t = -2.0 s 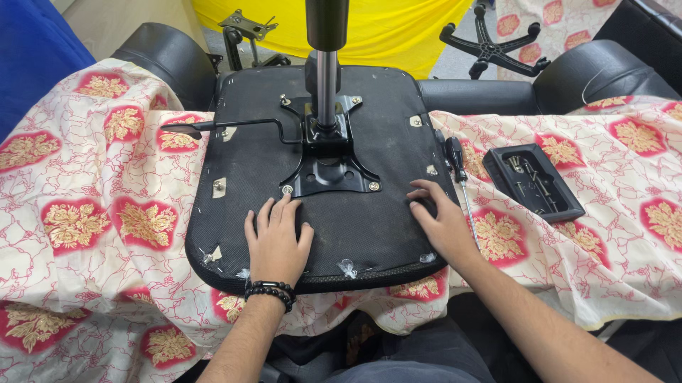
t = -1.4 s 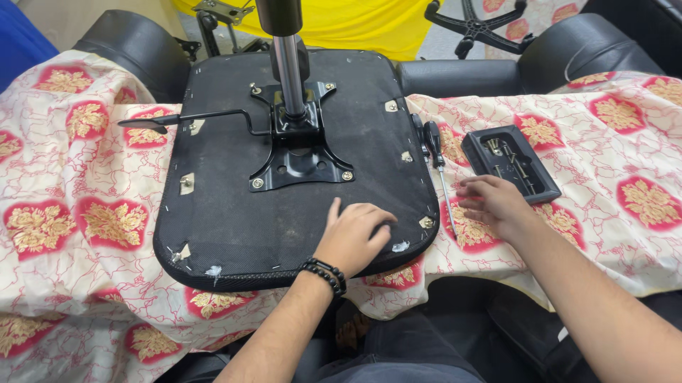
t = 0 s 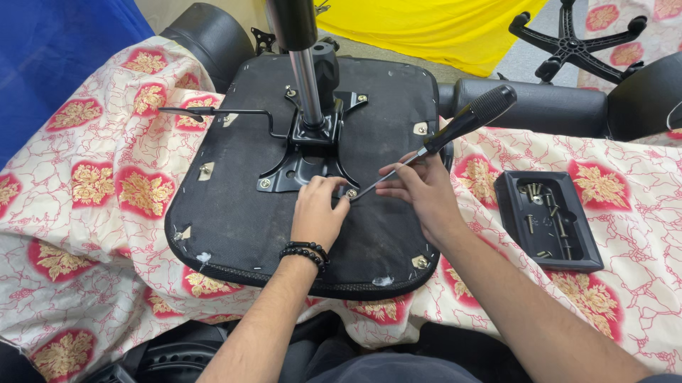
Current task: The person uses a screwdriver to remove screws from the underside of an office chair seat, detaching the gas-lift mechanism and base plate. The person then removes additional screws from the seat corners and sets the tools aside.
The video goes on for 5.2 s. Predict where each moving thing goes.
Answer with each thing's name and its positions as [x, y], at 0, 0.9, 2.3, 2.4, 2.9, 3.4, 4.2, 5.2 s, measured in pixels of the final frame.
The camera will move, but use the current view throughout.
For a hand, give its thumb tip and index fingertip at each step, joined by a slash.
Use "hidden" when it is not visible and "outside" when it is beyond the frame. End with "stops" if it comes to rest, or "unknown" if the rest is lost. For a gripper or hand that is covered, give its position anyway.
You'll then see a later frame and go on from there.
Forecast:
large black-handled screwdriver: [425, 150] [382, 137] [348, 131] [349, 131] [334, 118] [331, 123] [334, 119] [442, 99]
right hand: [401, 164]/[405, 159] [364, 139]/[365, 129] [336, 121]/[341, 124] [326, 125]/[340, 132] [340, 108]/[341, 108] [346, 113]/[344, 111] [378, 86]/[342, 112] [490, 56]/[459, 61]

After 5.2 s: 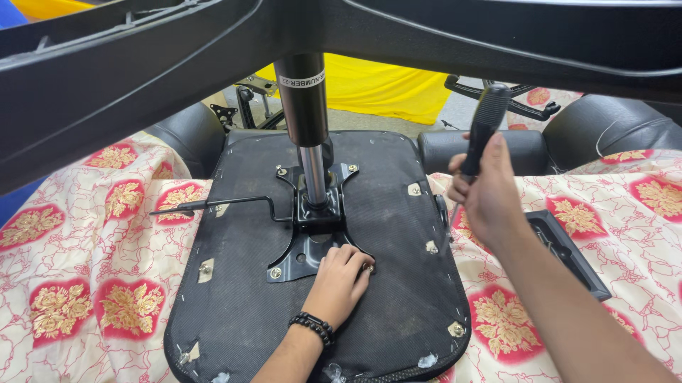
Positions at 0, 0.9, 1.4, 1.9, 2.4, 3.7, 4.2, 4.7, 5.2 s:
large black-handled screwdriver: [468, 179] [467, 236] [471, 253] stops
silver screw with washer: [369, 267] [369, 267] hidden hidden hidden hidden hidden [352, 255] hidden
left hand: [371, 272]/[370, 263] [369, 271]/[361, 269] [341, 266]/[343, 259] [345, 268]/[348, 259] [339, 258]/[343, 256] [344, 259]/[347, 259] [346, 270]/[350, 253] [352, 279]/[352, 245] [344, 274]/[346, 245]
right hand: [500, 138]/[469, 142] [463, 230]/[469, 214] [354, 271]/[367, 251] [364, 284]/[366, 266] [362, 281]/[367, 269] [374, 288]/[359, 273] [360, 280]/[360, 262] [371, 279]/[362, 263] [365, 280]/[356, 263]

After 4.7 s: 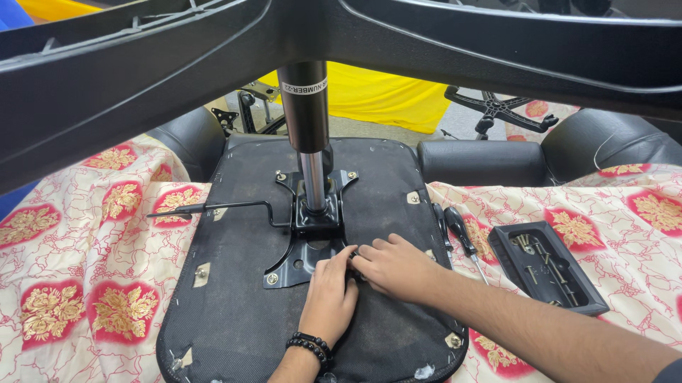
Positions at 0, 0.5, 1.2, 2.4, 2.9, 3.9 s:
left hand: [352, 280]/[352, 246] [344, 275]/[347, 246] [350, 281]/[353, 253] [348, 281]/[351, 253] [353, 283]/[348, 245] [363, 292]/[355, 245]

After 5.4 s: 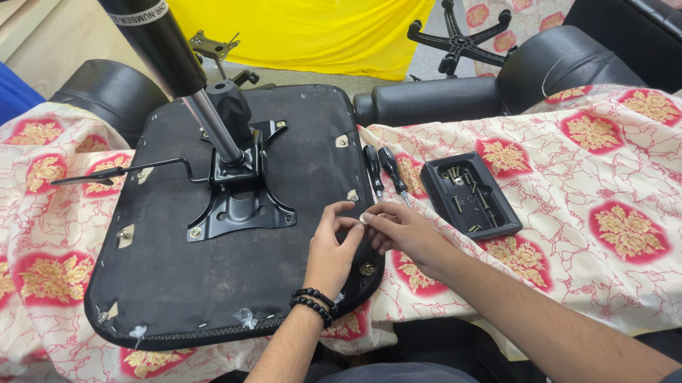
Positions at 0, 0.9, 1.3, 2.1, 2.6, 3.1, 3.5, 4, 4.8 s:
large black-handled screwdriver: [403, 193] [403, 193] [403, 193] [411, 194] [347, 190] [203, 194] [179, 184] [171, 187] [146, 191]
silver screw with washer: [365, 218] [460, 183] hidden hidden hidden hidden hidden hidden hidden
left hand: [358, 227]/[351, 207] [337, 246]/[342, 237] [293, 251]/[296, 241] [234, 259]/[240, 250] [186, 243]/[181, 237] [179, 241]/[181, 234] [184, 237]/[182, 229] [186, 236]/[185, 233] [191, 236]/[189, 230]
right hand: [368, 219]/[363, 226] [468, 181]/[470, 180] [396, 204]/[402, 201] [403, 198]/[418, 198] [335, 192]/[346, 183] [187, 193]/[197, 187] [163, 182]/[173, 177] [145, 189]/[159, 185] [120, 197]/[135, 197]

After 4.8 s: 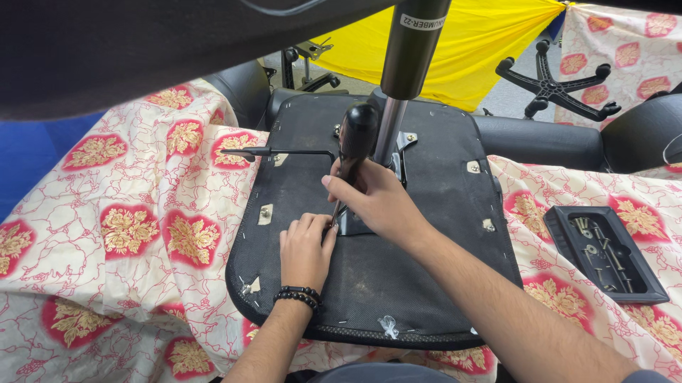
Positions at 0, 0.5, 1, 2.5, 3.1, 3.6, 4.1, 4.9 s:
large black-handled screwdriver: [345, 181] [352, 173] [344, 165] [335, 170] [327, 171] [337, 169] stops
left hand: [334, 229]/[330, 223] [335, 228]/[332, 216] [337, 225]/[331, 220] [337, 223]/[330, 214] [336, 220]/[326, 218] [331, 219]/[327, 212] [332, 214]/[328, 207] [337, 218]/[330, 212]
right hand: [328, 182]/[333, 185] [334, 172]/[334, 176] [334, 164]/[335, 162] [332, 168]/[318, 164] [327, 173]/[313, 162] [335, 169]/[327, 158] [345, 161]/[333, 158] [348, 157]/[328, 161]

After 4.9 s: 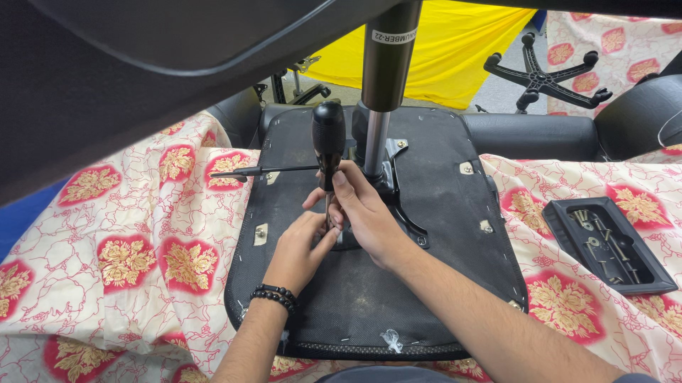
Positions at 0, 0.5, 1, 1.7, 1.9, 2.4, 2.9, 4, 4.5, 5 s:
left hand: [336, 233]/[328, 227] [336, 228]/[323, 231] [331, 225]/[322, 223] [333, 226]/[324, 225] [335, 228]/[322, 230] [332, 230]/[319, 230] [331, 240]/[326, 233] [328, 230]/[325, 212] [333, 219]/[329, 207] [333, 209]/[329, 209]
right hand: [338, 174]/[320, 179] [331, 175]/[313, 175] [331, 177]/[310, 179] [330, 179]/[321, 169] [332, 179]/[327, 172] [330, 179]/[322, 169] [332, 183]/[330, 169] [330, 185]/[315, 173] [334, 173]/[312, 169] [345, 169]/[334, 170]

